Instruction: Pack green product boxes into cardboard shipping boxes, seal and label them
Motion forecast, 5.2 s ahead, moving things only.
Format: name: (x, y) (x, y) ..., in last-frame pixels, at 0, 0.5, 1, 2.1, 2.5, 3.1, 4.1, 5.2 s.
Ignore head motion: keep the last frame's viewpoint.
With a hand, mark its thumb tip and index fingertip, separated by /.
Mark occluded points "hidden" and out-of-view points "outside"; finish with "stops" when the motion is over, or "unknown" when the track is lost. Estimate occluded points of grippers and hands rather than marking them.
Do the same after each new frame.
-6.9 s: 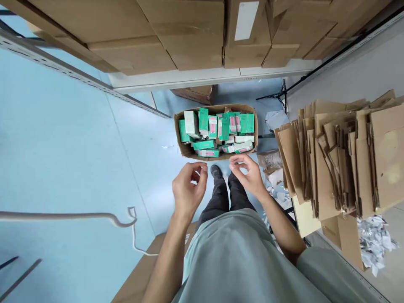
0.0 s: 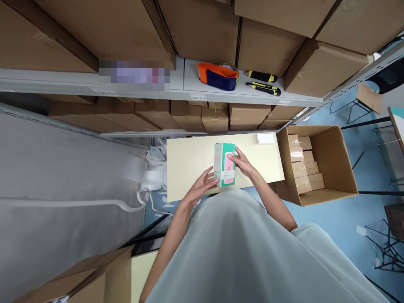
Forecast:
green and pink product box: (225, 164) (226, 163) (225, 167) (225, 161) (224, 161) (221, 167) (184, 165) (179, 154)
left hand: (218, 180)/(216, 167) (222, 178)/(219, 166) (225, 181)/(218, 162) (222, 174)/(218, 164) (227, 176)/(217, 162) (218, 182)/(215, 170) (181, 177)/(179, 172) (124, 214)/(120, 209)
right hand: (227, 155)/(226, 148) (228, 156)/(232, 143) (228, 158)/(229, 144) (229, 150)/(230, 141) (227, 153)/(232, 144) (226, 158)/(228, 146) (180, 162)/(189, 147) (156, 181)/(160, 167)

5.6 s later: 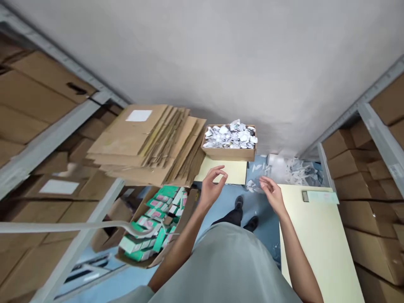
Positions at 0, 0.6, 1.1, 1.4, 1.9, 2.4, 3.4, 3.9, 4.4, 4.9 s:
small cardboard shipping box with white label: (129, 130) (129, 130) (128, 134) (127, 132) (109, 116) (248, 158) (333, 271) (326, 260) (348, 271) (334, 266)
left hand: (226, 175)/(225, 176) (95, 174)/(99, 168) (110, 159)/(114, 154) (110, 157)/(110, 154) (81, 154)/(92, 156) (210, 171)/(214, 166) (332, 237)/(330, 224) (318, 239)/(324, 226) (328, 232)/(341, 233) (316, 259)/(327, 250)
right hand: (262, 184)/(261, 178) (140, 176)/(149, 172) (123, 152)/(134, 148) (119, 149)/(133, 151) (90, 160)/(116, 158) (280, 245)/(291, 241) outside outside outside (324, 287)/(333, 286)

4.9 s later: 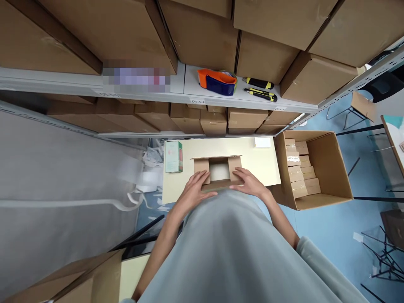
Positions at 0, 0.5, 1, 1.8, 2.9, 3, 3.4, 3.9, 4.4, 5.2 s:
small cardboard shipping box with white label: (218, 173) (219, 169) (219, 172) (221, 168) (213, 166) stops
orange and blue tape dispenser: (218, 82) (218, 82) (218, 82) (218, 82) (213, 80) (212, 81) (213, 89) (220, 143) (224, 158) (222, 175)
left hand: (215, 188)/(210, 172) (201, 173)/(201, 164) (200, 169)/(202, 168) (207, 171)/(206, 168) (213, 93)/(216, 75) (214, 96)/(216, 78) (217, 114)/(214, 106) (230, 155)/(225, 149) (230, 170)/(228, 171) (207, 173)/(210, 167)
right hand: (230, 186)/(231, 174) (238, 168)/(236, 161) (238, 167)/(234, 166) (239, 168)/(238, 167) (220, 87)/(221, 78) (220, 89)/(221, 79) (221, 102)/(218, 95) (230, 154)/(224, 147) (226, 168)/(225, 161) (220, 185)/(220, 174)

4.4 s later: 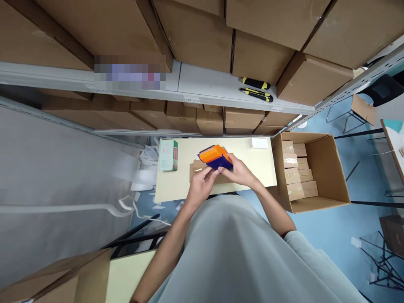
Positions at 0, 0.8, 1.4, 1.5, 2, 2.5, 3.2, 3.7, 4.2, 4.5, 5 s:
small cardboard shipping box with white label: (201, 171) (201, 171) (201, 171) (201, 171) (201, 171) (201, 171) (201, 171) (209, 166) (219, 167) (227, 167) (230, 167)
orange and blue tape dispenser: (216, 158) (213, 174) (215, 180) (216, 182) (210, 184) (214, 172) (214, 169) (219, 170) (234, 169) (262, 168) (255, 169)
left hand: (221, 170)/(220, 171) (195, 173)/(199, 167) (200, 176)/(203, 173) (200, 177)/(203, 174) (192, 178)/(194, 183) (182, 175)/(184, 178) (194, 174)/(196, 176) (214, 185)/(201, 167) (222, 180)/(210, 161) stops
right hand: (217, 168)/(217, 161) (210, 185)/(211, 174) (213, 192)/(217, 185) (214, 194)/(219, 188) (208, 192)/(213, 189) (210, 178)/(224, 179) (208, 176)/(223, 175) (212, 177)/(228, 177) (226, 177)/(240, 177) (257, 174)/(267, 176) (252, 175)/(257, 173)

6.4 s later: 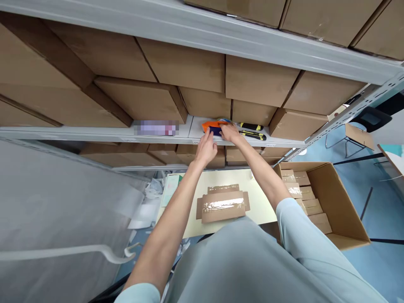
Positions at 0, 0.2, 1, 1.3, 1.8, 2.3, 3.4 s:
small cardboard shipping box with white label: (223, 204) (223, 204) (227, 203) (226, 203) (222, 193) (221, 195) (220, 195)
left hand: (216, 143)/(214, 131) (214, 154)/(212, 142) (217, 205)/(209, 205) (218, 205)/(212, 206) (197, 201)/(202, 200) (200, 201)/(202, 198) (197, 201)/(198, 195)
right hand: (220, 132)/(219, 129) (219, 133)/(220, 125) (237, 201)/(244, 193) (239, 197)/(240, 194) (242, 202)/(243, 192) (241, 198)/(243, 195) (240, 197)/(240, 192)

